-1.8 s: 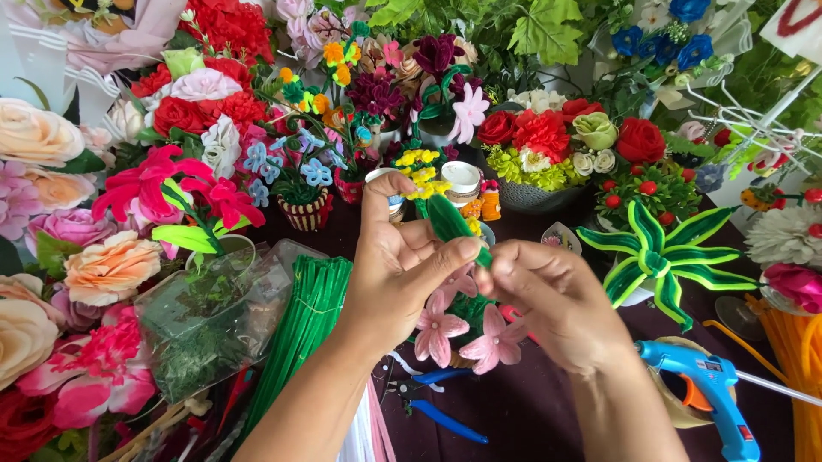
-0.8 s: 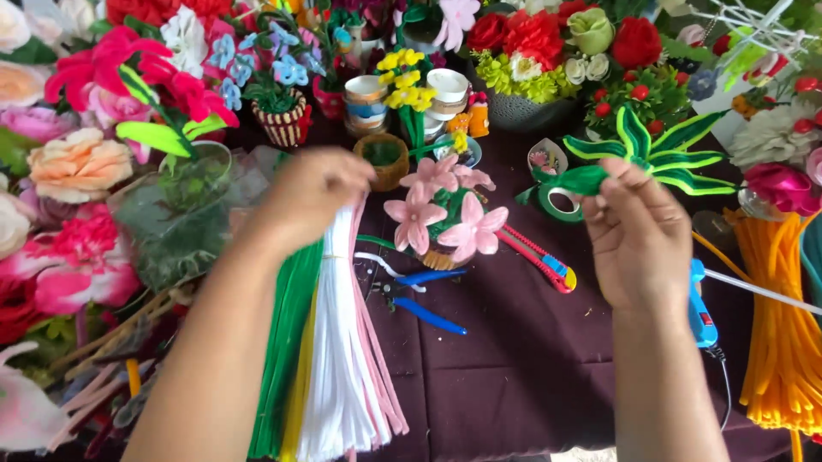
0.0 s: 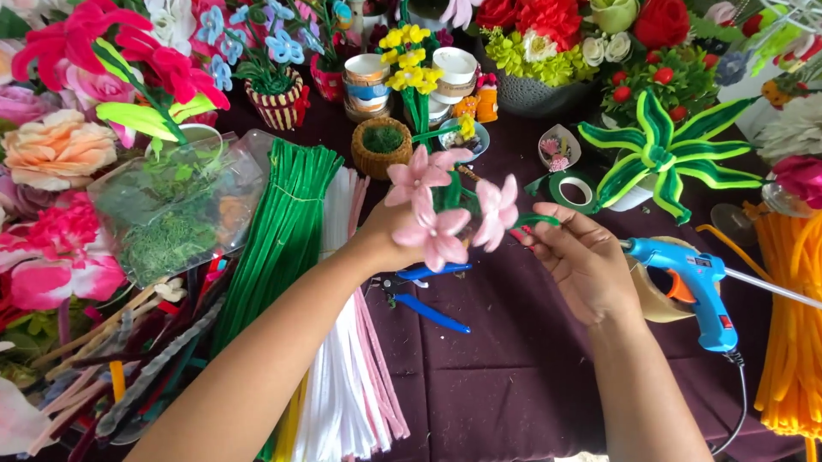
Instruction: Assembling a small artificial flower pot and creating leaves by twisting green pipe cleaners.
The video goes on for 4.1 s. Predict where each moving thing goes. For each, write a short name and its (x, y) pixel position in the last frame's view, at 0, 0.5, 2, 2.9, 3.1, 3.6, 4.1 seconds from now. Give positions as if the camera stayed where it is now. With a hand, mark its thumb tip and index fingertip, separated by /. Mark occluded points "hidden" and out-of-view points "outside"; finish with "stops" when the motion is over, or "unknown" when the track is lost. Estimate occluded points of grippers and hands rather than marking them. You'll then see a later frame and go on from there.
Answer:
green pipe-cleaner leaf: (533, 221) (504, 253) (487, 235) (460, 227) stops
small pot of pink pipe-cleaner flowers: (447, 216) (446, 216) (430, 204) (435, 190) stops
left hand: (465, 273)/(458, 197) (450, 239)/(458, 172) (455, 206)/(437, 186) (453, 200)/(436, 198) (453, 198)/(434, 197) (448, 193)/(435, 198) (451, 189)/(439, 197)
right hand: (540, 227)/(538, 207) (518, 241)/(517, 230) (479, 231)/(474, 222) (455, 224)/(454, 228) (457, 217)/(443, 215) stops

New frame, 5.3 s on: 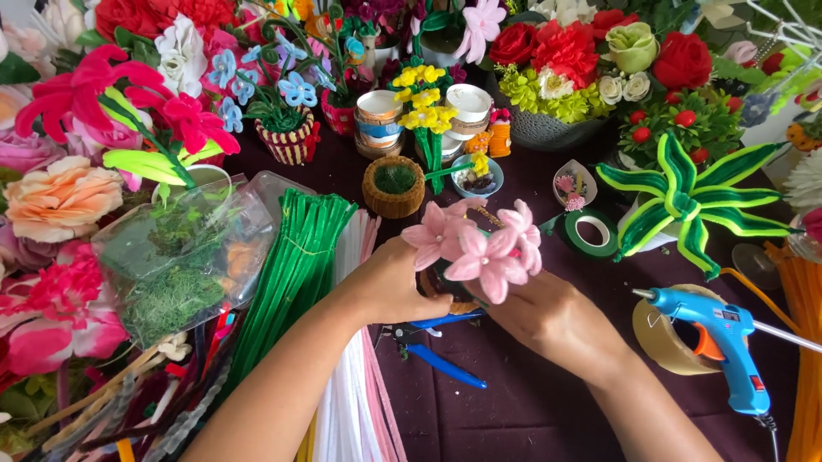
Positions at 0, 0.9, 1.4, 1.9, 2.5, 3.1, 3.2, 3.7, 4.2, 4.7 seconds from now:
green pipe-cleaner leaf: hidden hidden (466, 277) (448, 228) (389, 215) (419, 226) (419, 224) (414, 220) (415, 217) (378, 195)
small pot of pink pipe-cleaner flowers: (465, 261) (468, 257) (460, 248) (474, 215) (431, 205) (453, 210) (456, 210) (446, 204) (449, 204) (422, 186)
left hand: (451, 297)/(489, 234) (475, 308)/(469, 246) (453, 314)/(442, 252) (471, 278)/(447, 188) (435, 254)/(422, 187) (450, 266)/(433, 186) (447, 258)/(432, 184) (446, 255)/(434, 182) (447, 257)/(429, 187) (426, 242)/(408, 196)
right hand: (485, 306)/(475, 284) (465, 316)/(461, 293) (471, 323)/(487, 241) (434, 271)/(475, 220) (461, 247)/(468, 212) (440, 230)/(463, 214) (440, 227)/(464, 216) (457, 225)/(466, 226) (462, 219)/(469, 215) (455, 258)/(482, 216)

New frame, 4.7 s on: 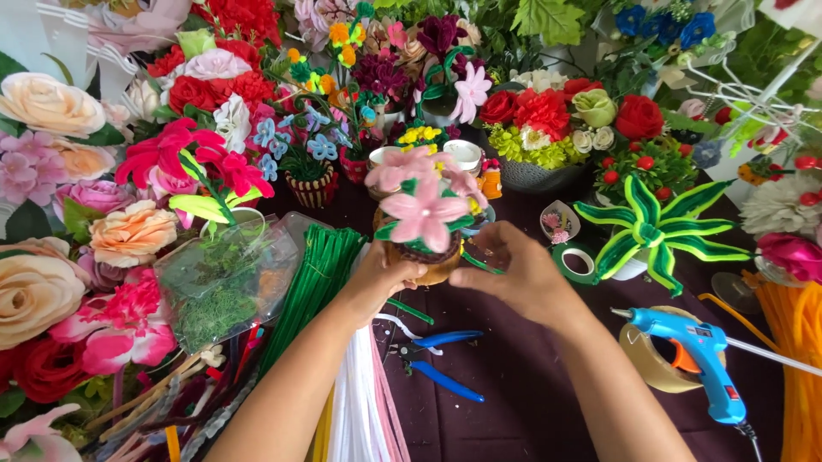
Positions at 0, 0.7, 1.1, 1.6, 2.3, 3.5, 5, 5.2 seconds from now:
green pipe-cleaner leaf: (387, 231) (414, 249) (409, 249) hidden hidden (420, 273) stops
small pot of pink pipe-cleaner flowers: (424, 223) (444, 241) (441, 245) (451, 248) (442, 240) (452, 265) stops
left hand: (427, 269)/(412, 232) (449, 295)/(429, 237) (450, 296)/(431, 240) (424, 233)/(446, 234) (412, 239)/(433, 242) (278, 278)/(289, 236) (307, 391)/(297, 351) (301, 385)/(294, 358)
right hand: (451, 280)/(474, 246) (471, 246)/(464, 241) (468, 249)/(466, 244) (465, 243)/(466, 235) (473, 243)/(468, 232) (487, 339)/(488, 334) (303, 363)/(314, 366) (308, 360)/(310, 363)

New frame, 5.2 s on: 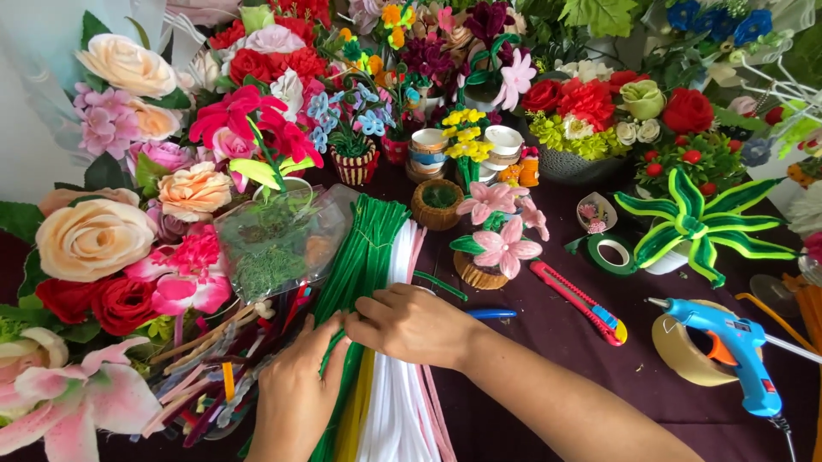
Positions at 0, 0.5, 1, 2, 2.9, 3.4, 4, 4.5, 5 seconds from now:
green pipe cleaner: hidden (338, 354) (353, 360) (473, 149) (413, 220) (421, 237) (407, 247) (401, 249) (399, 250)
left hand: (346, 344)/(339, 319) (344, 347)/(346, 334) (354, 362)/(350, 330) (495, 180)/(507, 156) (397, 202)/(420, 180) (402, 203)/(432, 185) (381, 195)/(402, 187) (370, 195)/(393, 185) (363, 197)/(380, 193)
right hand: (357, 318)/(359, 320) (370, 321)/(357, 327) (342, 415)/(321, 434) (504, 248)/(496, 237) (425, 268)/(415, 289) (433, 267)/(420, 297) (426, 263)/(418, 290) (417, 276)/(412, 278) (418, 280)/(407, 285)

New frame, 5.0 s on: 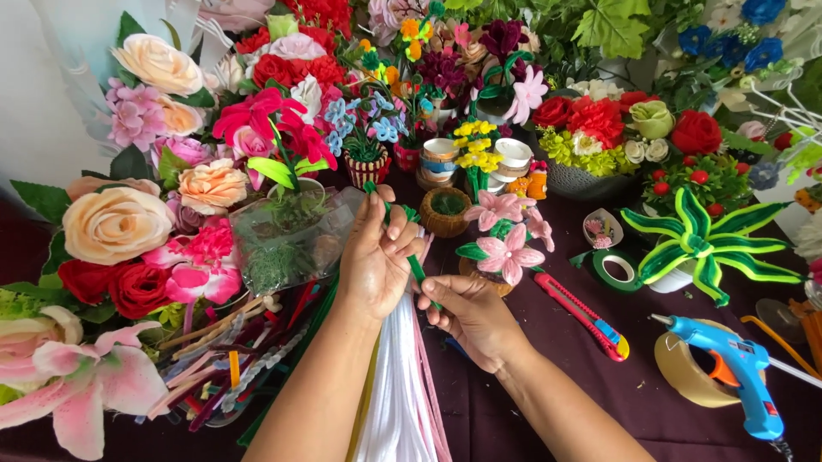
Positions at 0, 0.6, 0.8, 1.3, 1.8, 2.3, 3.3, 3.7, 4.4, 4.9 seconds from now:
green pipe cleaner: (407, 252) (354, 236) (346, 235) (311, 226) (353, 238) (388, 245) (405, 241) (404, 248) (399, 256) (401, 257)
green pipe cleaner: hidden hidden hidden (393, 292) (415, 223) (417, 271) (426, 231) (421, 236) (409, 236) (408, 234)
left hand: (376, 198)/(392, 196) (307, 184)/(328, 180) (315, 180)/(339, 179) (257, 178)/(277, 178) (347, 194)/(374, 179) (412, 202)/(423, 198) (420, 205)/(438, 194) (412, 204)/(426, 197) (385, 197)/(396, 191) (385, 197)/(394, 192)
right hand: (424, 283)/(414, 286) (409, 297)/(400, 286) (375, 331)/(359, 314) (410, 309)/(399, 301) (441, 260)/(430, 256) (432, 282)/(402, 271) (437, 275)/(427, 285) (438, 274)/(428, 285) (434, 268)/(436, 290) (433, 278)/(428, 276)

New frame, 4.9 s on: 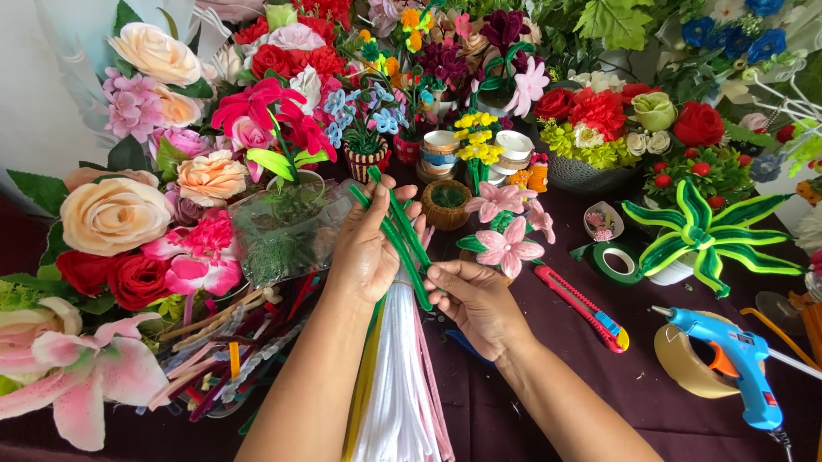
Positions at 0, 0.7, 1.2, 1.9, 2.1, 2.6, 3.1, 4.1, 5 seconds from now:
green pipe cleaner: (399, 250) (387, 249) (379, 247) (390, 258) (394, 259) (402, 270) (406, 277) (389, 260) (394, 264)
green pipe cleaner: (406, 227) (407, 213) (396, 207) (404, 215) (410, 217) (421, 227) (426, 231) (405, 219) (408, 221)
blue-handled wire cutters: (464, 341) (464, 341) (473, 339) (477, 322) (487, 313) (481, 316) (475, 319) (458, 337) (458, 334)
left hand: (383, 190)/(392, 185) (397, 193)/(409, 185) (383, 186)/(397, 176) (387, 192)/(403, 181) (397, 193)/(413, 183) (411, 199)/(426, 190) (420, 210)/(432, 200) (391, 194)/(406, 185) (395, 198)/(409, 189)
right hand: (431, 271)/(426, 270) (435, 302)/(437, 275) (483, 364)/(480, 314) (478, 349)/(485, 301) (487, 340)/(500, 285) (480, 337)/(500, 281) (476, 340)/(497, 284) (458, 361)/(474, 300) (455, 357)/(469, 297)

